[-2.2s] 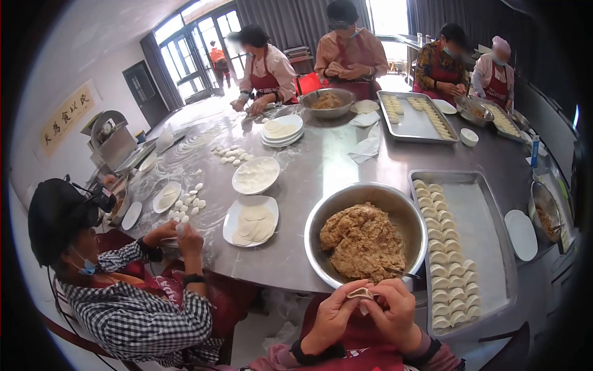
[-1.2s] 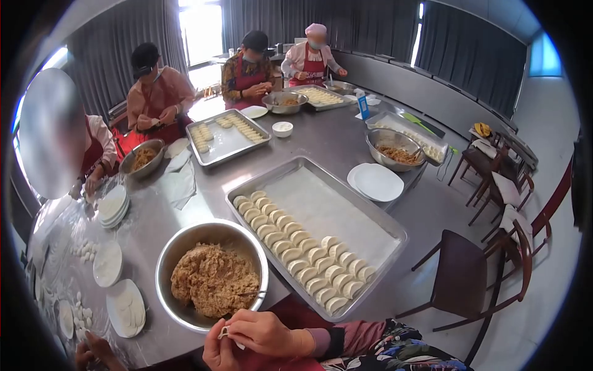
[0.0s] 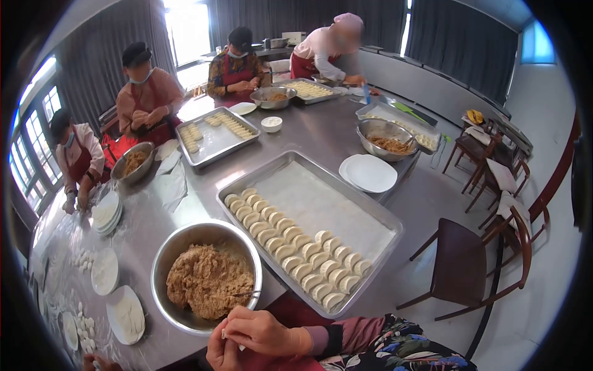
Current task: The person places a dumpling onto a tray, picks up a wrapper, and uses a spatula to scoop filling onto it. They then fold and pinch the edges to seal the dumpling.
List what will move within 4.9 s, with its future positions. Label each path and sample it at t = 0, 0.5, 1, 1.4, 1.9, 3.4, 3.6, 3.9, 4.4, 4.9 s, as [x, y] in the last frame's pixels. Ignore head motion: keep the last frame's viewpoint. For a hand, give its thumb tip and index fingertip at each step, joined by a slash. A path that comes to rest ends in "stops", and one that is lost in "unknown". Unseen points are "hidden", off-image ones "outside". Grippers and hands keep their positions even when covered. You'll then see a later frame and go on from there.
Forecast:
pleated crescent dumpling: [228, 337] [230, 333] [233, 334] [246, 346] [253, 343] hidden [228, 326] stops
left hand: [230, 334]/[227, 321] [237, 340]/[217, 317] [236, 337]/[217, 314] [238, 337]/[220, 316] [242, 337]/[238, 324] [205, 335]/[216, 314] [205, 335]/[217, 312] [206, 332]/[218, 309] [202, 335]/[222, 314] [200, 331]/[223, 309]
right hand: [230, 334]/[227, 328] [227, 330]/[222, 326] [233, 331]/[222, 318] [238, 341]/[229, 337] [241, 340]/[234, 339] [225, 329]/[214, 317] [228, 327]/[215, 311] [230, 321]/[219, 313] [234, 318]/[223, 310] [235, 320]/[225, 312]

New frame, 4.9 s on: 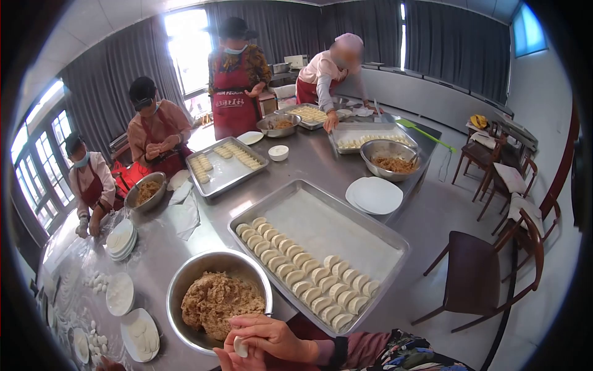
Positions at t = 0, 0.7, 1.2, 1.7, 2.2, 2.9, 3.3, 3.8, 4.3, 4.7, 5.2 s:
pleated crescent dumpling: [241, 347] [246, 350] [248, 352] [250, 354] [253, 356] [248, 339] [251, 341] [269, 340] [332, 237] [322, 251] [321, 253]
left hand: [212, 348]/[234, 330] [218, 348]/[244, 329] [227, 344]/[253, 330] [236, 341]/[262, 331] [231, 341]/[260, 333] [212, 344]/[247, 323] [215, 343]/[250, 321] [219, 336]/[251, 314] [171, 337]/[184, 320] [167, 330]/[177, 317] [162, 331]/[172, 318]
right hand: [246, 340]/[236, 333] [248, 345]/[240, 343] [255, 353]/[250, 352] [259, 358]/[253, 354] [259, 354]/[252, 351] [252, 340]/[240, 331] [256, 338]/[246, 326] [273, 343]/[257, 330] [330, 240]/[329, 236] [323, 252]/[320, 247] [324, 253]/[321, 249]

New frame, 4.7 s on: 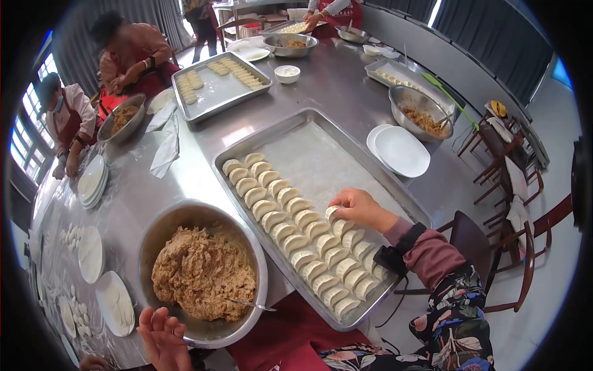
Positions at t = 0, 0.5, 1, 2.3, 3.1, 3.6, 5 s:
round dumpling wrapper: hidden hidden hidden hidden [120, 312] [119, 310] [147, 332]
flat metal spatula: [254, 305] [254, 305] [254, 305] [233, 310] [233, 319] [230, 320] [209, 260]
left hand: [137, 328]/[145, 306] [132, 329]/[140, 310] [128, 337]/[132, 318] [112, 306]/[105, 300] [112, 309]/[111, 309] [112, 309]/[108, 306] [138, 335]/[137, 324]
right hand: [335, 215]/[331, 206] [337, 216]/[333, 209] [337, 214]/[332, 210] [242, 324]/[233, 312] [242, 322]/[228, 317] [239, 322]/[224, 316] [227, 269]/[217, 260]

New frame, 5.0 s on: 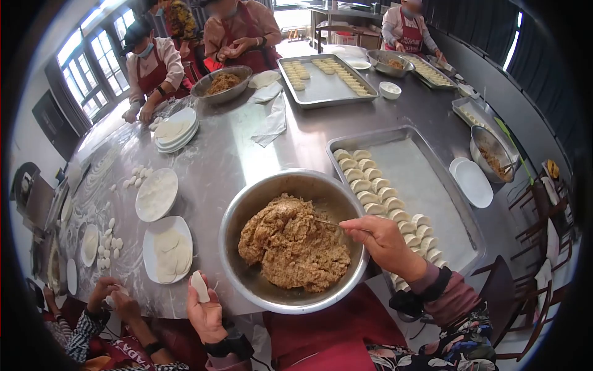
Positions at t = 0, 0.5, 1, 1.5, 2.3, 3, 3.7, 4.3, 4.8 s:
round dumpling wrapper: [199, 287] [201, 292] [249, 285] [255, 298] [276, 290] [264, 292] [274, 299] [268, 304] [296, 306]
flat metal spatula: [334, 224] [341, 231] [357, 235] [343, 249] [315, 293] [303, 299] [317, 290] [348, 266] [357, 267]
left hand: [188, 286]/[190, 275] [196, 298]/[195, 285] [219, 297]/[235, 275] [226, 306]/[246, 284] [231, 304]/[270, 271] [219, 302]/[255, 275] [231, 304]/[268, 281] [225, 310]/[256, 288] [253, 314]/[288, 289]
right hand: [353, 233]/[345, 224] [362, 229]/[349, 225] [390, 235]/[375, 229] [370, 236]/[358, 238] [350, 310]/[340, 302] [357, 304]/[343, 295] [360, 277]/[345, 274] [376, 264]/[367, 261] [366, 287]/[370, 271]

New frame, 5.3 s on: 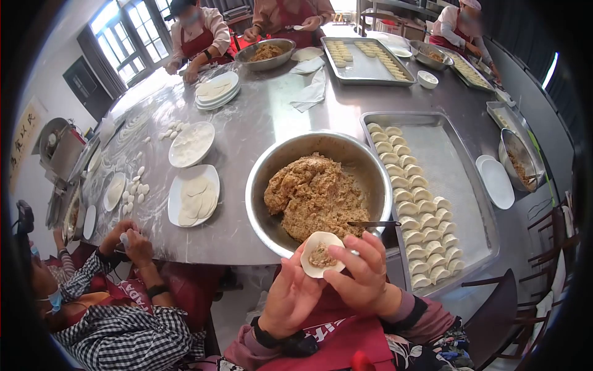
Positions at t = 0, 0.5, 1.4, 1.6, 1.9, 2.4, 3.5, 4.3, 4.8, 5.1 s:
round dumpling wrapper: [322, 254] [324, 269] [312, 263] [313, 266] [315, 269] [313, 271] [316, 275] [311, 277] [307, 278] [312, 280]
left hand: [282, 256]/[319, 237] [330, 280]/[329, 252] [312, 277]/[309, 248] [315, 279]/[313, 251] [317, 278]/[316, 252] [313, 276]/[313, 254] [318, 283]/[321, 263] [311, 285]/[311, 262] [306, 279]/[300, 256] [308, 281]/[308, 262]
right hand: [332, 277]/[332, 272] [333, 267]/[337, 260] [328, 270]/[334, 262] [328, 272]/[333, 266] [329, 271]/[332, 259] [332, 272]/[331, 264] [325, 276]/[328, 269] [318, 279]/[322, 275] [322, 285]/[325, 277] [323, 288]/[330, 282]

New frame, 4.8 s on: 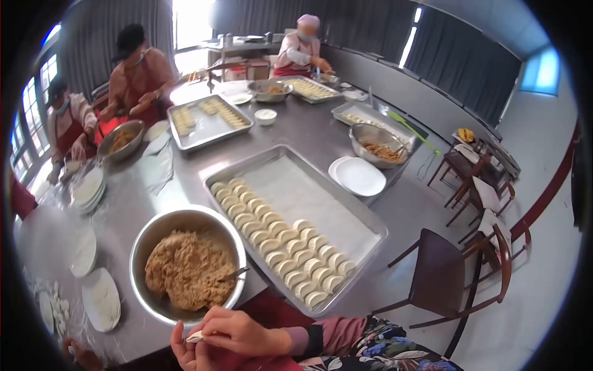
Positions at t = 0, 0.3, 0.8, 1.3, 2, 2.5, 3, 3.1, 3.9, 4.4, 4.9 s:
round dumpling wrapper: [196, 338] [201, 337] [200, 341] [199, 337] [202, 342] [207, 340] [212, 341] [218, 346] [202, 340] [198, 331] [200, 331]
left hand: [197, 339]/[184, 322] [201, 340]/[193, 325] [203, 343]/[188, 325] [202, 341]/[194, 327] [203, 343]/[192, 327] [208, 342]/[187, 322] [210, 342]/[196, 323] [211, 341]/[199, 323] [215, 343]/[198, 328] [172, 340]/[187, 320] [171, 337]/[192, 316]
right hand: [209, 339]/[206, 332] [211, 341]/[213, 334] [208, 339]/[203, 334] [204, 339]/[202, 334] [202, 339]/[198, 335] [206, 337]/[195, 328] [206, 344]/[190, 335] [209, 345]/[197, 343] [207, 339]/[199, 337] [198, 335]/[184, 319] [199, 330]/[190, 317]

